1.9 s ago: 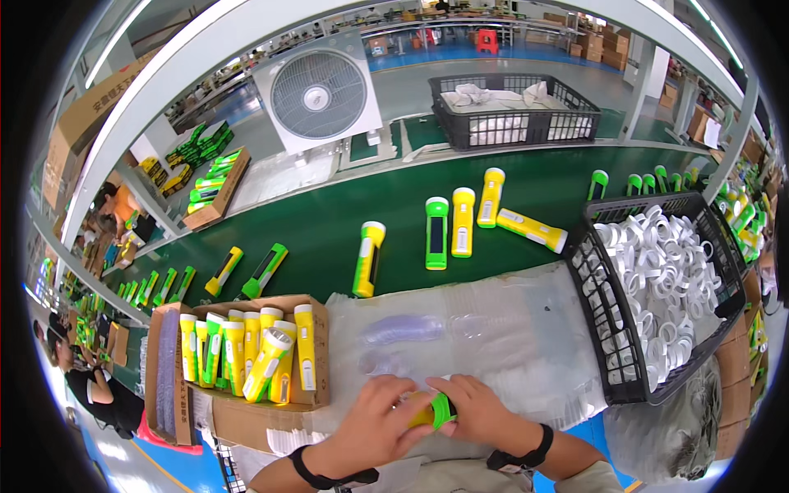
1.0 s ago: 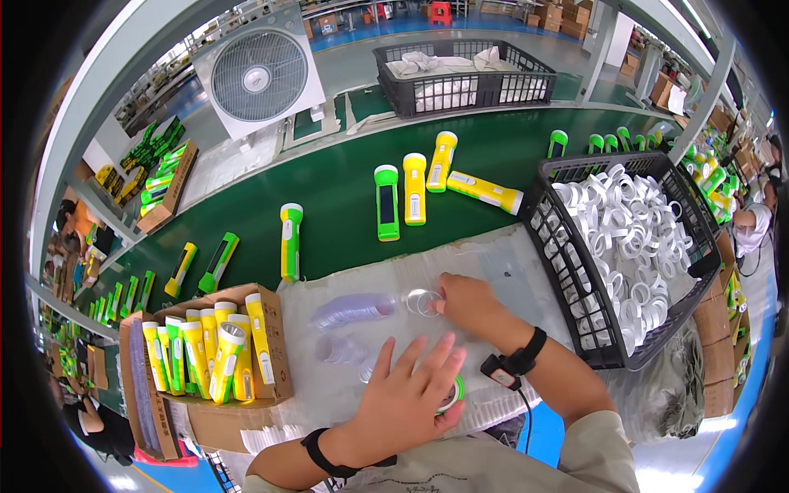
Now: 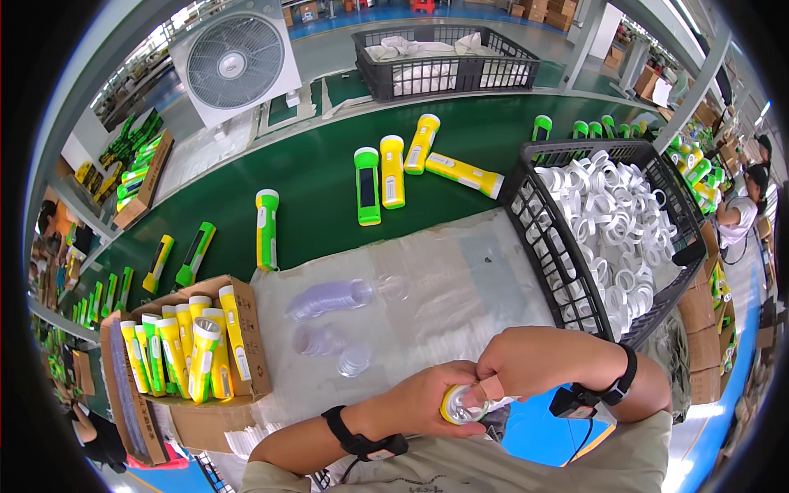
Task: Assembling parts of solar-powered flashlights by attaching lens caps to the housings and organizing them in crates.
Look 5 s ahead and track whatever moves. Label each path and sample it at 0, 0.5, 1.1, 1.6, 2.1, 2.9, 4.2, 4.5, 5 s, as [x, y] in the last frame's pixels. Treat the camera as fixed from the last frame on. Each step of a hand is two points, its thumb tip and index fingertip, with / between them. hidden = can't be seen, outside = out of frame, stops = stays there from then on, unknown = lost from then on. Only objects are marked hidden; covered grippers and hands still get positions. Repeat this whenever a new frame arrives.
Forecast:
green and yellow solar flashlight: [457, 405] [462, 409] [453, 396] [451, 409] [440, 388] [427, 381] [459, 383] [464, 388] [472, 378]
clear round lens: [465, 403] [472, 407] [464, 395] [461, 404] [441, 387] [428, 379] [485, 384] [487, 389] hidden
left hand: [477, 434]/[491, 393] [482, 433]/[493, 398] [481, 422]/[487, 379] [466, 424]/[474, 394] [455, 418]/[443, 364] [442, 407]/[431, 356] [475, 409]/[478, 358] [481, 410]/[484, 366] [480, 409]/[484, 368]
right hand: [465, 406]/[507, 397] [474, 411]/[520, 401] [453, 389]/[510, 387] [467, 397]/[502, 409] [586, 323]/[545, 363] [598, 268]/[604, 260] [477, 411]/[443, 358] [476, 413]/[440, 364] [450, 441]/[440, 345]

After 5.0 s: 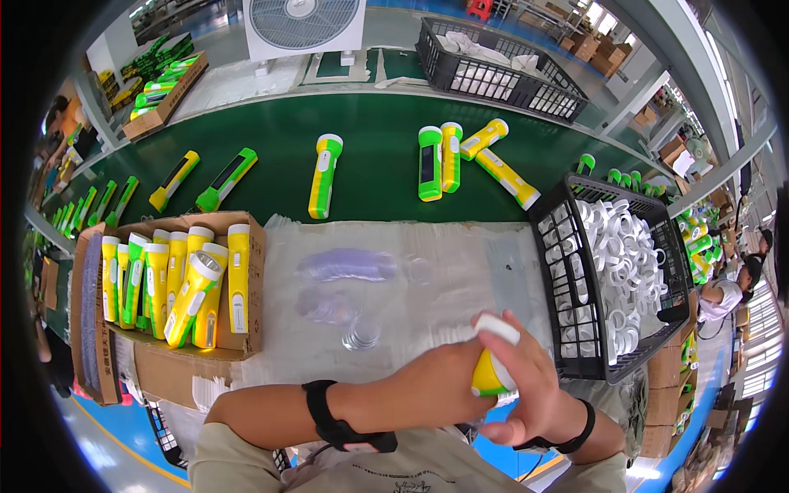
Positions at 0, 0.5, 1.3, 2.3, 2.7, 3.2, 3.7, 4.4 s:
green and yellow solar flashlight: [488, 375] [478, 377] [465, 350] [458, 366] [461, 357] [412, 358] [417, 373] [471, 354]
white plastic lens ring: [507, 370] [508, 374] hidden [477, 356] [478, 361] [479, 368] [480, 374] [515, 352]
left hand: [492, 406]/[501, 367] [481, 400]/[487, 359] [456, 372]/[449, 335] [457, 395]/[461, 361] [449, 377]/[447, 349] [440, 365]/[445, 341] [449, 390]/[449, 361] [449, 370]/[454, 320]
right hand: [476, 432]/[490, 334] [502, 424]/[497, 343] [485, 323]/[476, 275] [485, 362]/[460, 324] [480, 360]/[461, 316] [475, 328]/[472, 279] [470, 342]/[462, 291] [498, 374]/[503, 315]

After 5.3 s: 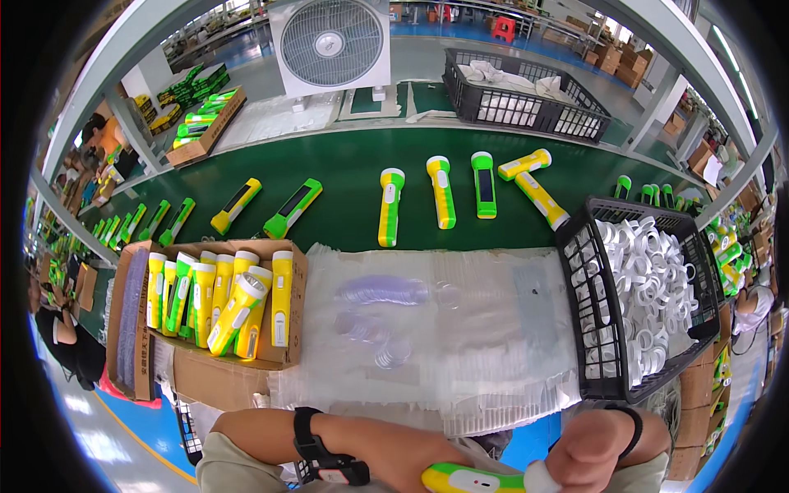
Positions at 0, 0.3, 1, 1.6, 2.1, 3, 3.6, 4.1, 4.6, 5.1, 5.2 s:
green and yellow solar flashlight: [469, 481] [461, 383] [473, 414] [473, 394] [480, 373] [481, 358] [475, 378] [477, 382] [467, 378] [470, 385] [468, 392]
white plastic lens ring: [524, 371] [523, 373] [506, 411] [509, 392] hidden hidden [506, 363] [509, 369] [514, 358] [514, 371] [513, 386]
left hand: [441, 491]/[478, 466] [436, 406]/[440, 364] [475, 440]/[486, 404] [481, 408]/[494, 361] [467, 401]/[472, 365] [474, 383]/[470, 343] [474, 406]/[478, 369] [472, 400]/[475, 358] [448, 414]/[456, 370] [448, 404]/[451, 367] [450, 419]/[453, 379]
right hand: [530, 464]/[530, 416] [519, 377]/[506, 344] [500, 410]/[494, 385] [509, 378]/[481, 325] [503, 349]/[475, 320] [497, 345]/[485, 316] [533, 370]/[505, 326] [507, 369]/[489, 326] [523, 345]/[504, 343] [513, 352]/[493, 350] [521, 379]/[499, 358]

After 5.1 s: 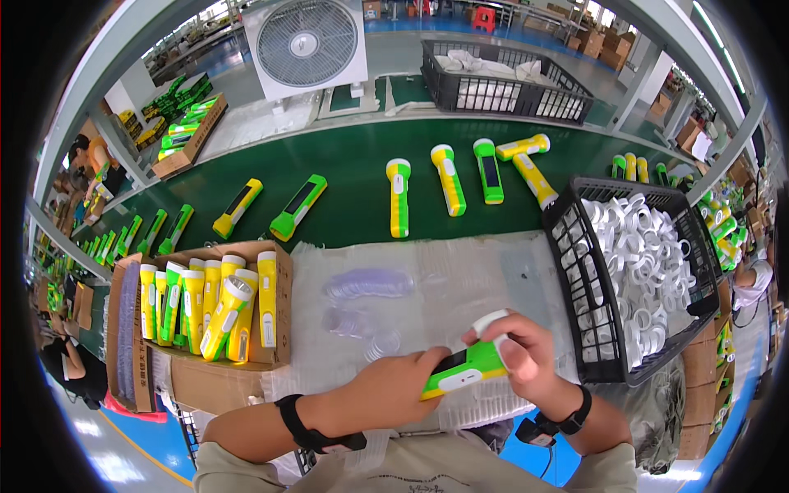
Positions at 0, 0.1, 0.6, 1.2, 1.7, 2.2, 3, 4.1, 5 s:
green and yellow solar flashlight: [459, 370] [456, 377] [450, 350] [456, 357] [452, 384] [464, 383] [446, 333] [454, 350] hidden
clear round lens: hidden hidden hidden hidden hidden [513, 349] [471, 363] hidden hidden
white plastic lens ring: [504, 352] [503, 369] [505, 358] [506, 346] [505, 376] [508, 353] [471, 363] [508, 338] hidden
left hand: [438, 391]/[439, 351] [441, 406]/[442, 364] [420, 381]/[430, 341] [419, 383]/[436, 343] [422, 411]/[439, 371] [455, 435]/[471, 396] [436, 341]/[445, 302] [418, 386]/[431, 337] [409, 421]/[416, 388]
right hand: [500, 332]/[480, 332] [509, 361]/[485, 339] [479, 325]/[481, 324] [523, 325]/[492, 287] [523, 372]/[484, 342] [552, 336]/[476, 308] [454, 391]/[567, 327] [504, 371]/[512, 307] [447, 396]/[433, 371]

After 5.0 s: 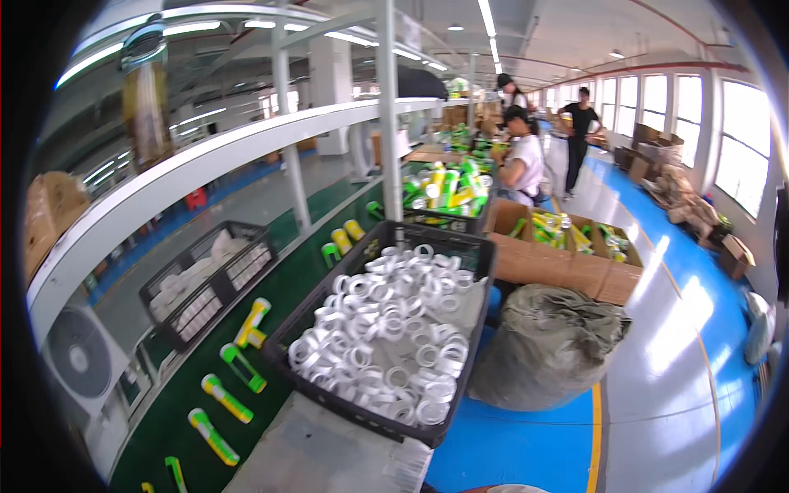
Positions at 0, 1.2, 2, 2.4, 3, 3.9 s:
right hand: outside outside outside outside outside [415, 320]/[405, 299]

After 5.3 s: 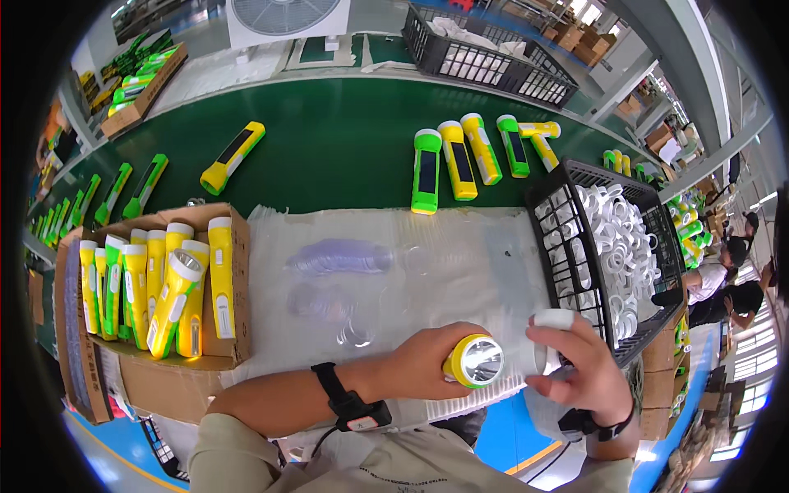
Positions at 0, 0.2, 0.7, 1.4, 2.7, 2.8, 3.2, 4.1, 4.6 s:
green and yellow solar flashlight: [466, 361] [469, 362] [488, 368] [496, 363] [493, 356] [486, 362] [509, 338] [510, 340] [497, 342]
white plastic lens ring: [542, 357] [491, 375] [491, 365] [520, 357] [509, 349] [509, 355] [552, 320] [554, 322] [529, 310]
left hand: [474, 390]/[487, 337] [477, 392]/[494, 342] [487, 389]/[495, 339] [492, 416]/[501, 369] [479, 373]/[478, 334] [483, 377]/[488, 337] [481, 378]/[488, 320] [472, 373]/[487, 326] [479, 377]/[482, 325]
right hand: [525, 378]/[524, 330] [508, 400]/[485, 358] [467, 413]/[476, 337] [492, 435]/[520, 345] [507, 346]/[482, 297] [508, 356]/[476, 308] [552, 304]/[530, 294] [566, 291]/[518, 268] [523, 304]/[521, 243]

